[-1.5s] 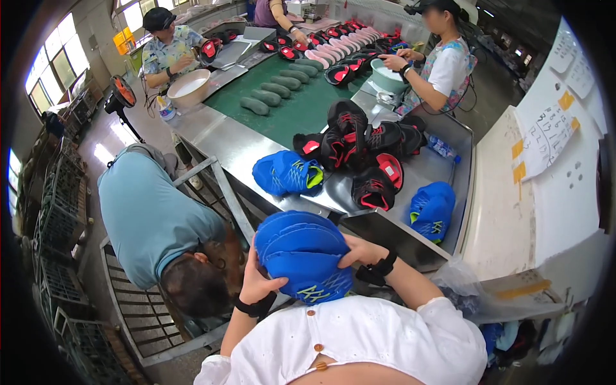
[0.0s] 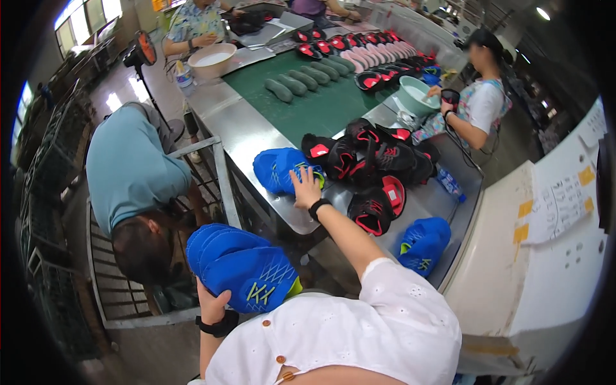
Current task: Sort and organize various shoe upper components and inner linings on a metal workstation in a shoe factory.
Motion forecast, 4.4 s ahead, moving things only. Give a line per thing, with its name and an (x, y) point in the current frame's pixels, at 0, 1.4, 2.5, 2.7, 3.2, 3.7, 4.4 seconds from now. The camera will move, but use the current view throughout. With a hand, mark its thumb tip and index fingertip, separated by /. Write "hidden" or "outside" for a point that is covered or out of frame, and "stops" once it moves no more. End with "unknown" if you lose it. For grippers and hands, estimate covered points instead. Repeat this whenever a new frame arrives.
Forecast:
stack of blue shoe uppers: (243, 269) (257, 276) (242, 278) (246, 274) (264, 262) (282, 260) (280, 235)
left hand: (230, 292)/(209, 260) (258, 299)/(227, 269) (243, 308)/(210, 274) (238, 302)/(209, 268) (240, 280)/(220, 253) (262, 281)/(242, 251) (268, 287)/(250, 252)
right hand: (297, 205)/(291, 170) (280, 180)/(280, 172) (285, 202)/(284, 181) (280, 205)/(283, 182) (302, 264)/(282, 238) (305, 276)/(305, 254) (304, 257)/(304, 240)

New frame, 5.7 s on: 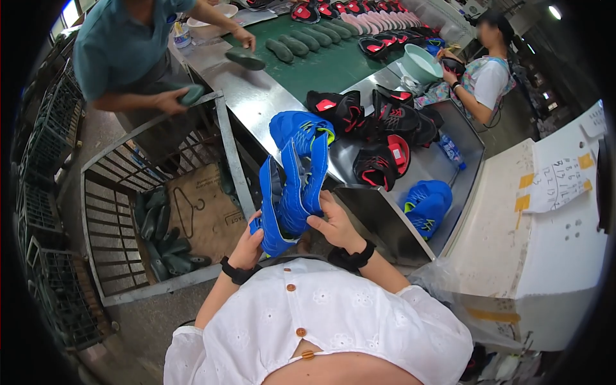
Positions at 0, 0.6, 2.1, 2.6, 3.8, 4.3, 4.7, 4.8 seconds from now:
stack of blue shoe uppers: (292, 197) (292, 201) (290, 215) (287, 216) (280, 208) (258, 221) (258, 231) (255, 237)
left hand: (261, 229)/(266, 209) (268, 229)/(267, 215) (291, 262)/(283, 242) (266, 239)/(264, 228) (261, 237)/(247, 197) (248, 237)/(237, 212) (251, 247)/(237, 218) (250, 253)/(237, 221)
right hand: (307, 220)/(305, 203) (308, 231)/(305, 213) (301, 231)/(300, 214) (300, 233)/(295, 214) (316, 225)/(293, 198) (378, 196)/(386, 173) (387, 203)/(397, 192) (376, 195)/(390, 179)

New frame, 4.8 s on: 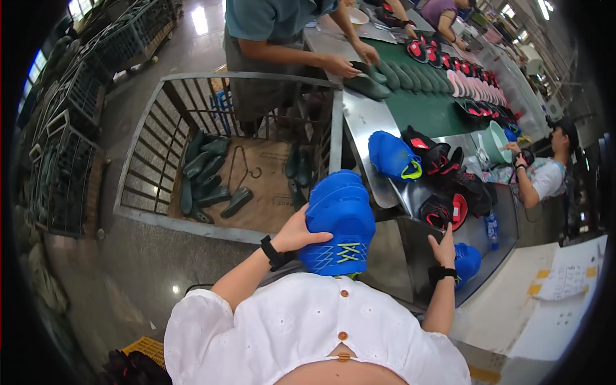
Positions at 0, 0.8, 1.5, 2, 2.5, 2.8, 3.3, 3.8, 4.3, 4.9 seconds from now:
stack of blue shoe uppers: (339, 224) (320, 233) (328, 231) (338, 234) (366, 230) (392, 215) (410, 172) (424, 153) stops
left hand: (331, 236)/(325, 203) (312, 237)/(308, 207) (319, 235)/(315, 205) (331, 237)/(327, 210) (359, 232)/(354, 209) (388, 218)/(378, 195) (410, 167)/(393, 146) (423, 150)/(414, 135) (421, 146)/(414, 131) (419, 153)/(408, 129)
right hand: (432, 235)/(447, 228) (435, 231)/(446, 228) (433, 229)/(444, 229) (433, 230)/(443, 230) (432, 233)/(440, 237) (427, 238)/(430, 239) (423, 239)/(426, 240) (413, 247)/(405, 243) (514, 151)/(519, 142) (484, 152)/(485, 148)

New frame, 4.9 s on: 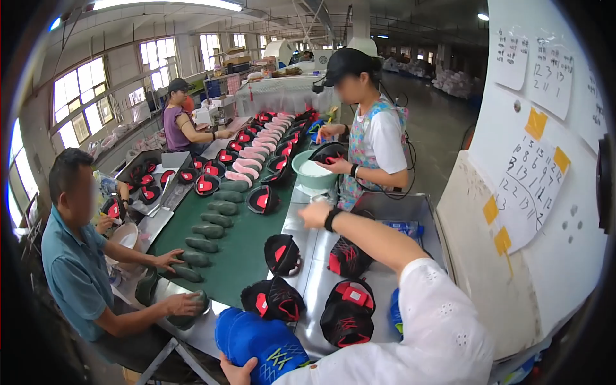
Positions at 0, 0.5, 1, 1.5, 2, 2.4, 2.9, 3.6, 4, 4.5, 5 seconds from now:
stack of blue shoe uppers: (262, 348) (283, 338) (291, 333) (295, 318) (294, 324) (288, 334) (286, 340) (295, 337) (293, 336) (290, 341) (214, 315)
black and red shoe uppers: (347, 313) (347, 313) (347, 313) (347, 313) (347, 313) (337, 294) stops
left hand: (259, 361)/(232, 344) (281, 352)/(256, 330) (291, 348)/(268, 324) (297, 344)/(275, 318) (295, 340)/(274, 317) (286, 349)/(262, 332) (284, 354)/(259, 333) (287, 357)/(267, 326) (288, 368)/(256, 337) (291, 372)/(262, 344) (219, 330)/(208, 322)
right hand: (309, 227)/(306, 219) (362, 357)/(354, 353) (356, 346)/(346, 343) (372, 323)/(358, 320) (361, 349)/(343, 347) (331, 279)/(328, 279) (331, 339)/(309, 314) (326, 347)/(316, 319) (321, 343)/(315, 322) (319, 346)/(312, 319) (348, 360)/(330, 352)

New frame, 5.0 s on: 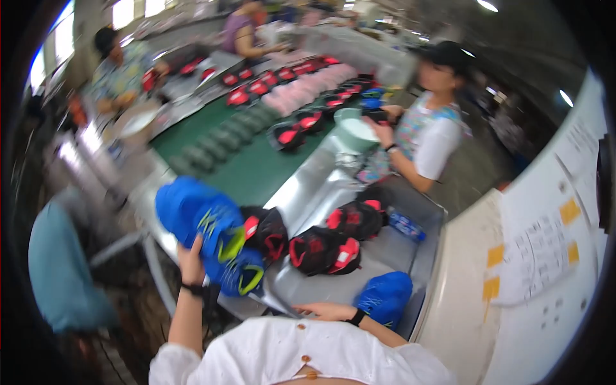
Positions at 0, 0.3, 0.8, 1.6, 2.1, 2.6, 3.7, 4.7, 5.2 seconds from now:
stack of blue shoe uppers: (201, 219) (197, 214) (256, 233) (289, 291) (270, 301) (275, 294) (275, 293) (261, 300) (251, 299)
left hand: (200, 237)/(191, 225) (200, 231)/(191, 225) (249, 258)/(236, 237) (286, 327)/(278, 297) (268, 333)/(260, 310) (273, 323)/(266, 304) (270, 323)/(264, 304) (258, 331)/(250, 308) (252, 328)/(245, 309)
right hand: (304, 323)/(292, 306) (305, 326)/(294, 308) (301, 284)/(313, 243) (320, 302)/(307, 268) (299, 307)/(280, 270) unknown

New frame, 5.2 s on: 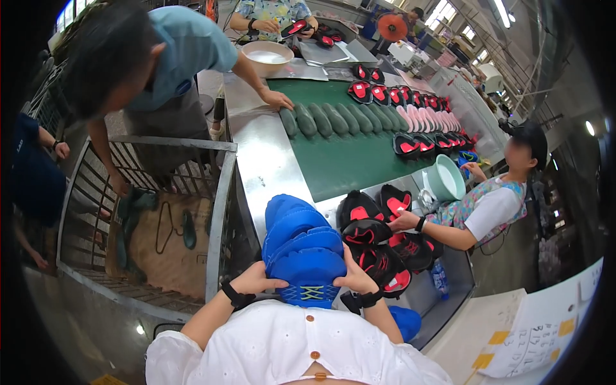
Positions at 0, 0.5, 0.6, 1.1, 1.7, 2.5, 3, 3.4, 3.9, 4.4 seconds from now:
stack of blue shoe uppers: (304, 260) (309, 253) (307, 254) (309, 254) (310, 255) (337, 261) (334, 262) stops
left hand: (287, 285)/(288, 266) (293, 276)/(288, 249) (293, 276)/(286, 248) (291, 278)/(279, 252) (293, 277)/(281, 254) (313, 279)/(307, 251) (310, 277)/(306, 252) stops
right hand: (330, 284)/(335, 240) (330, 271)/(334, 239) (330, 270)/(334, 239) (329, 268)/(331, 239) (331, 270)/(335, 241) (353, 284)/(364, 258) unknown

